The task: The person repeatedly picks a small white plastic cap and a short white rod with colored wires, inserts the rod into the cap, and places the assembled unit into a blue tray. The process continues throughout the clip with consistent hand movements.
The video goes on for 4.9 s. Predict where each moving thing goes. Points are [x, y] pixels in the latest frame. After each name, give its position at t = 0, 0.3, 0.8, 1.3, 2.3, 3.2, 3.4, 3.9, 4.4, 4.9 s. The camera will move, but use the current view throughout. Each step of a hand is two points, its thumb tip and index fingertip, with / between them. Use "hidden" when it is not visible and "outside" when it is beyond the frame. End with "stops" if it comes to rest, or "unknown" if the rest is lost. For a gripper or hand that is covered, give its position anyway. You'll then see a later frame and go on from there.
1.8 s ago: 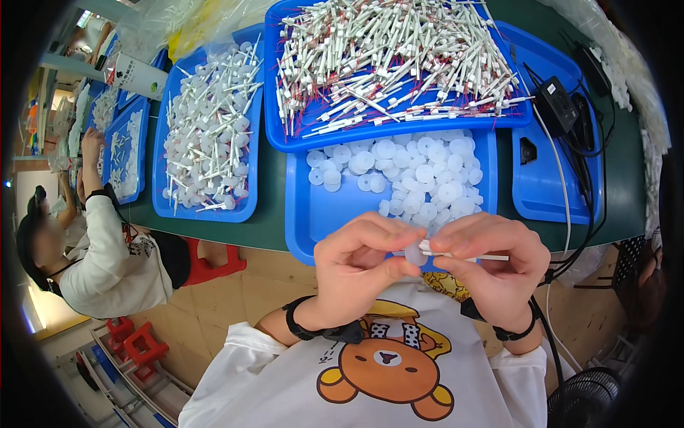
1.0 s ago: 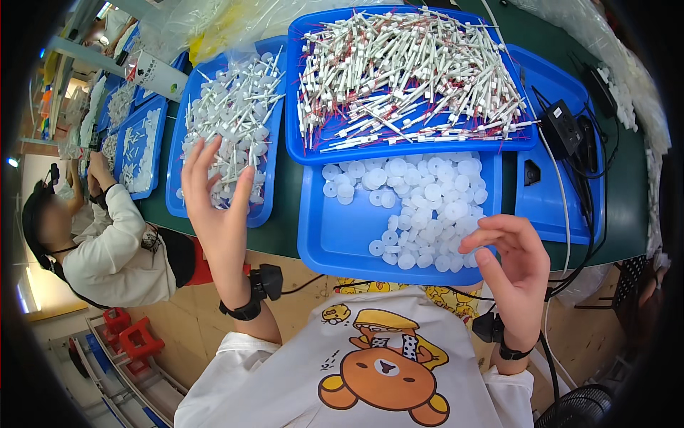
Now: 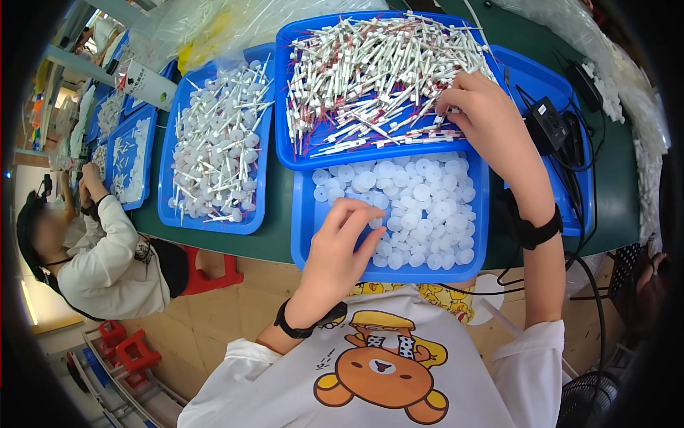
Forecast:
white plastic cap: [375, 221] [375, 220] [373, 225] [380, 228] [405, 259] hidden hidden hidden hidden hidden
white rod with colored wires: hidden [447, 107] [428, 227] [431, 227] [425, 261] hidden hidden hidden hidden hidden
left hand: [380, 233]/[380, 214] [378, 234]/[374, 209] [365, 241]/[369, 207] [367, 240]/[379, 208] [404, 274]/[407, 247] [275, 188]/[264, 157] [354, 232]/[361, 214] [367, 217]/[364, 200] [372, 226]/[365, 212] [382, 235]/[375, 204]
right hand: [453, 112]/[451, 110] [447, 115]/[446, 109] [440, 234]/[429, 215] [446, 237]/[434, 212] [443, 275]/[433, 250] [455, 231]/[460, 186] [446, 227]/[447, 212] [445, 122]/[444, 121] [439, 127]/[444, 121] [440, 123]/[438, 114]

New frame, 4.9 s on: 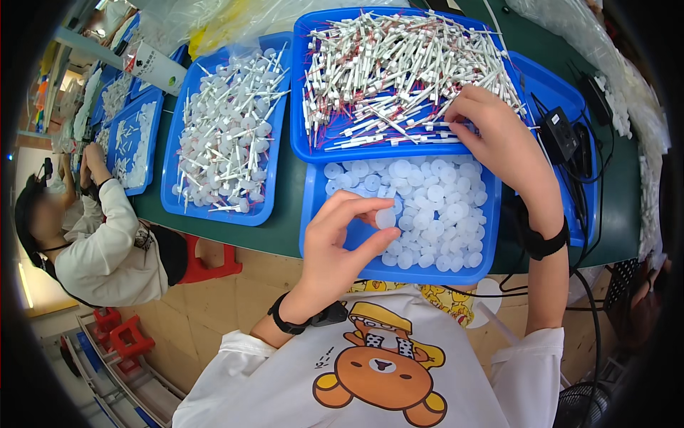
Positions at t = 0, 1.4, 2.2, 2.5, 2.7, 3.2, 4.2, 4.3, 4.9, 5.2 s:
white plastic cap: [386, 218] [396, 227] [399, 237] [408, 250] [414, 256] [415, 261] hidden hidden hidden hidden
white rod with colored wires: [449, 120] [455, 230] [452, 242] [442, 255] [438, 259] [440, 259] hidden hidden hidden hidden
left hand: [393, 234]/[389, 202] [380, 239]/[398, 205] [383, 245]/[399, 220] [398, 272]/[401, 230] [407, 280]/[413, 242] [416, 278]/[411, 256] [354, 224]/[354, 209] [355, 224]/[355, 208] [356, 223]/[357, 204] [351, 227]/[355, 203]
right hand: [457, 124]/[455, 116] [468, 243]/[464, 220] [480, 279]/[468, 231] [470, 281]/[459, 239] [451, 278]/[451, 252] [441, 266]/[437, 258] [492, 157]/[493, 144] [491, 150]/[490, 138] [443, 113]/[446, 105] [453, 107]/[458, 103]

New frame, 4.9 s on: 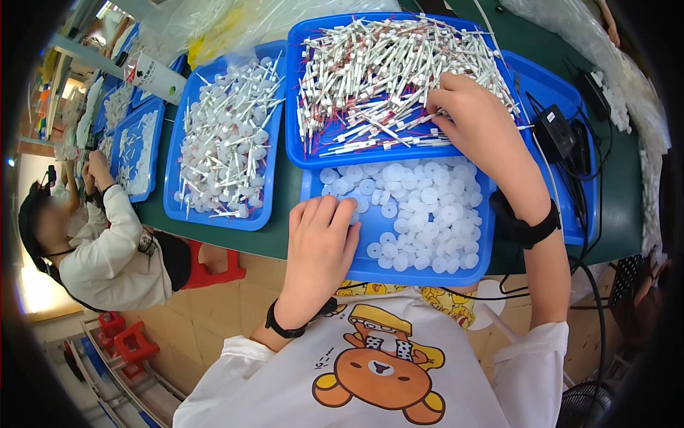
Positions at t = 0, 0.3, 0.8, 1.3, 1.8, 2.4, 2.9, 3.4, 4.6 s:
white plastic cap: [352, 216] [349, 220] [379, 239] [408, 264] [412, 263] [417, 263] [420, 269] [422, 281] hidden
white rod with colored wires: hidden [446, 108] [478, 242] [479, 285] [471, 301] [457, 296] [449, 280] [451, 281] hidden
left hand: [353, 226]/[353, 208] [348, 231]/[351, 207] [368, 255]/[385, 220] [393, 282]/[411, 245] [397, 278]/[413, 243] [409, 286]/[425, 244] [414, 291]/[425, 251] [415, 293]/[430, 263] [372, 227]/[373, 202]
right hand: [437, 116]/[439, 107] [445, 109]/[450, 105] [447, 245]/[468, 216] [441, 288]/[467, 269] [443, 292]/[464, 284] [425, 293]/[442, 277] [438, 285]/[442, 266] [436, 287]/[431, 279] [483, 229]/[486, 222]

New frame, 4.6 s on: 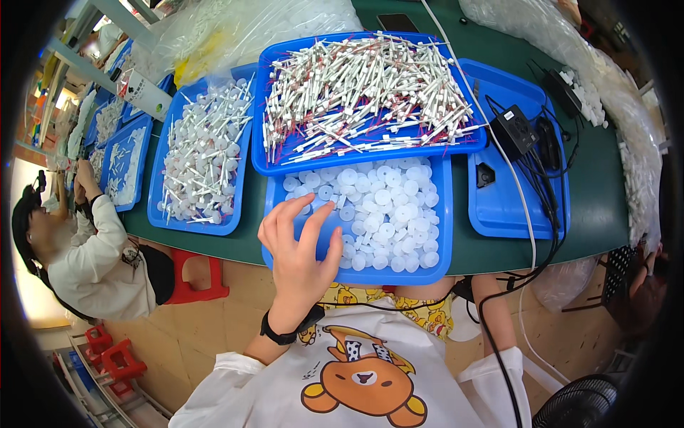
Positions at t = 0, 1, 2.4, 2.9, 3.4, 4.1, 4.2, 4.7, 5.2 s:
white plastic cap: hidden hidden hidden [348, 255] [343, 236] [346, 228] [348, 230] [342, 224] [354, 231]
white rod with colored wires: hidden hidden hidden hidden [428, 136] [399, 233] [396, 232] [389, 238] [393, 237]
left hand: [333, 233]/[330, 208] [332, 234]/[330, 219] [363, 273]/[362, 257] [351, 264]/[348, 246] [341, 247]/[342, 228] [337, 230]/[347, 214] [339, 231]/[347, 216] [333, 225]/[343, 210] [348, 236]/[352, 215]
right hand: [458, 237]/[460, 229] [459, 237]/[463, 228] [433, 163]/[440, 149] [427, 163]/[434, 144] [431, 164]/[430, 143] [407, 246]/[401, 223] [402, 245]/[398, 224] [396, 250]/[391, 232] [407, 253]/[398, 230]

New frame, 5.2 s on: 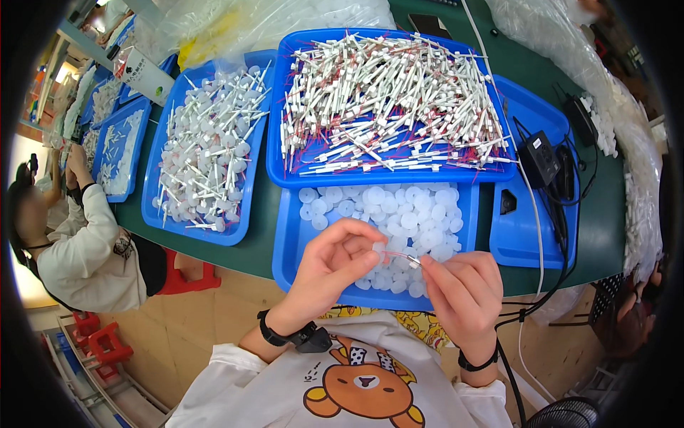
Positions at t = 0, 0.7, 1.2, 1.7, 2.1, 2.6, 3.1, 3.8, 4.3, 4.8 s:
white plastic cap: [378, 254] [394, 274] [398, 284] hidden hidden hidden hidden hidden hidden hidden
white rod with colored wires: [418, 262] [408, 278] [424, 289] hidden hidden hidden hidden hidden hidden hidden
white plastic cap: hidden hidden hidden [351, 273] [351, 273] [345, 268] [306, 251] [355, 281] [366, 295] [384, 310]
white rod with colored wires: hidden hidden hidden hidden hidden hidden [486, 129] [401, 286] [392, 308] [400, 313]
left hand: [371, 259]/[377, 236] [385, 285]/[392, 263] [394, 294]/[396, 275] [214, 210]/[195, 191] [340, 280]/[347, 260] [342, 278]/[341, 266] [313, 261]/[313, 243] [351, 296]/[356, 266] [358, 311]/[363, 279] [375, 330]/[384, 301]
right hand: [429, 278]/[426, 258] [408, 287]/[415, 271] [407, 287]/[403, 288] [457, 280]/[459, 262] [486, 253]/[486, 247] [484, 173]/[482, 164] [485, 147]/[486, 134] [422, 298]/[404, 280] [406, 327]/[390, 305] [399, 324]/[391, 306]

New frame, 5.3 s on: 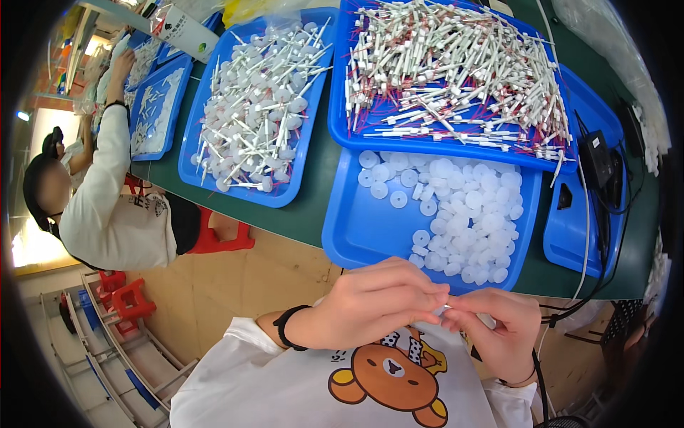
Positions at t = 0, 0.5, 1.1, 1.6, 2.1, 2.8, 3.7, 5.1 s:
white plastic cap: [439, 308] [420, 308] [405, 285] [402, 286] [400, 319] [384, 327] [384, 347] [423, 300]
white rod with colored wires: [453, 309] [432, 311] [424, 304] [415, 289] [423, 320] [405, 334] [401, 350] [456, 325]
left hand: [428, 319]/[437, 303] [410, 318]/[420, 302] [401, 299]/[407, 272] [397, 303]/[402, 277] [393, 330]/[401, 312] [375, 342]/[390, 315] [376, 364]/[387, 334] [410, 308]/[430, 285]
right hand: [449, 318]/[448, 302] [430, 316]/[421, 303] [429, 299]/[429, 264] [425, 310]/[424, 289] [427, 325]/[423, 316] [406, 349]/[404, 337] [407, 353]/[411, 340] [460, 328]/[466, 319]

